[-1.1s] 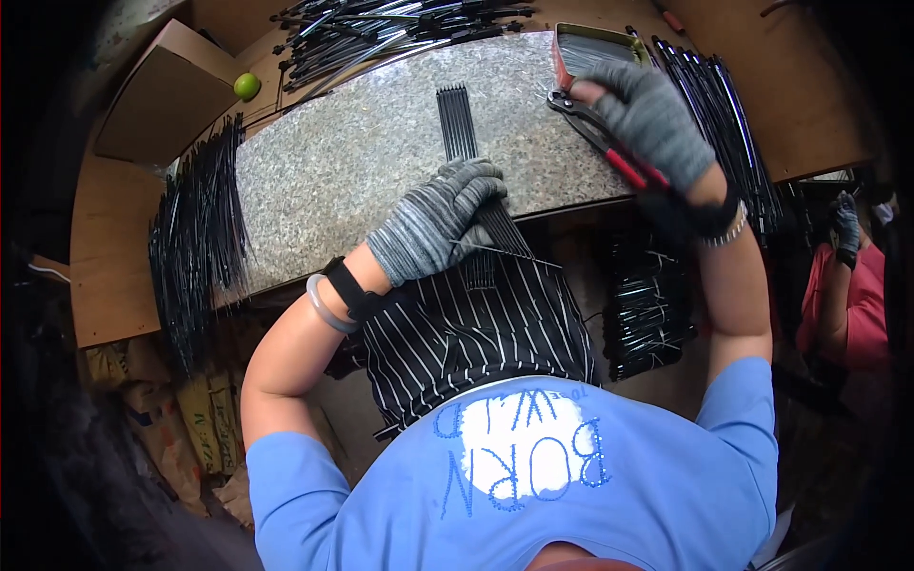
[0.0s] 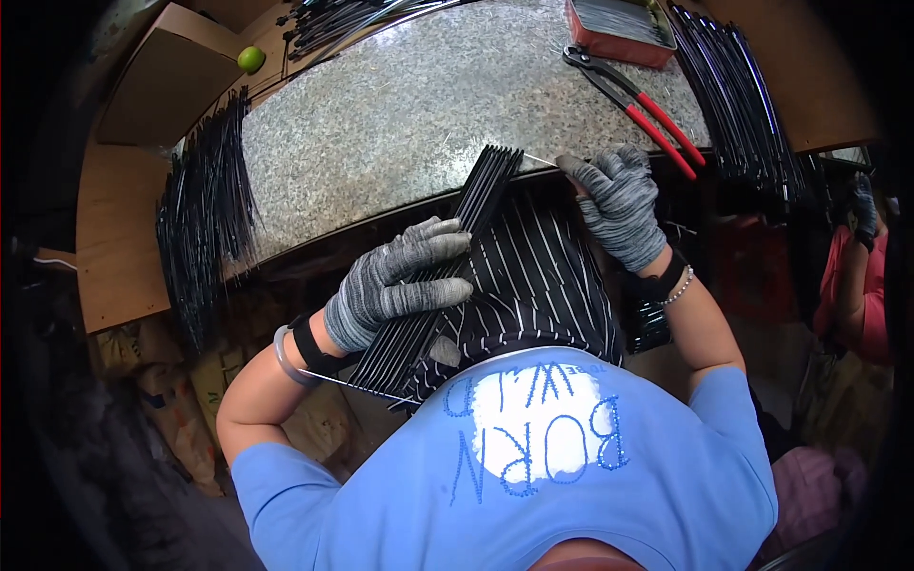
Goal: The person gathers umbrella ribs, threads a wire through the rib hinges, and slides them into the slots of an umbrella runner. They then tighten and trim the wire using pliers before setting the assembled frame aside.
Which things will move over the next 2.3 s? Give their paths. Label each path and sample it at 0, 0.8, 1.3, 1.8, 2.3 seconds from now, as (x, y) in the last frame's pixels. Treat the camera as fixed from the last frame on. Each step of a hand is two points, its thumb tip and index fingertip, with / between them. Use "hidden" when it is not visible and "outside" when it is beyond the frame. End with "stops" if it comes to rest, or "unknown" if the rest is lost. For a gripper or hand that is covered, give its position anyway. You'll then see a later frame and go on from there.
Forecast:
bundle of black umbrella ribs: (436, 274) (444, 289) (441, 284) (591, 146) (622, 151)
thin metal wire: (540, 160) (514, 171) (515, 167) (525, 249) (557, 246)
left hand: (450, 337)/(474, 290) (437, 328)/(470, 313) (442, 335)/(468, 298) (476, 82)/(471, 59) outside
right hand: (581, 184)/(568, 163) (555, 194)/(531, 172) (545, 206)/(527, 156) (530, 217)/(519, 174) (586, 190)/(566, 170)

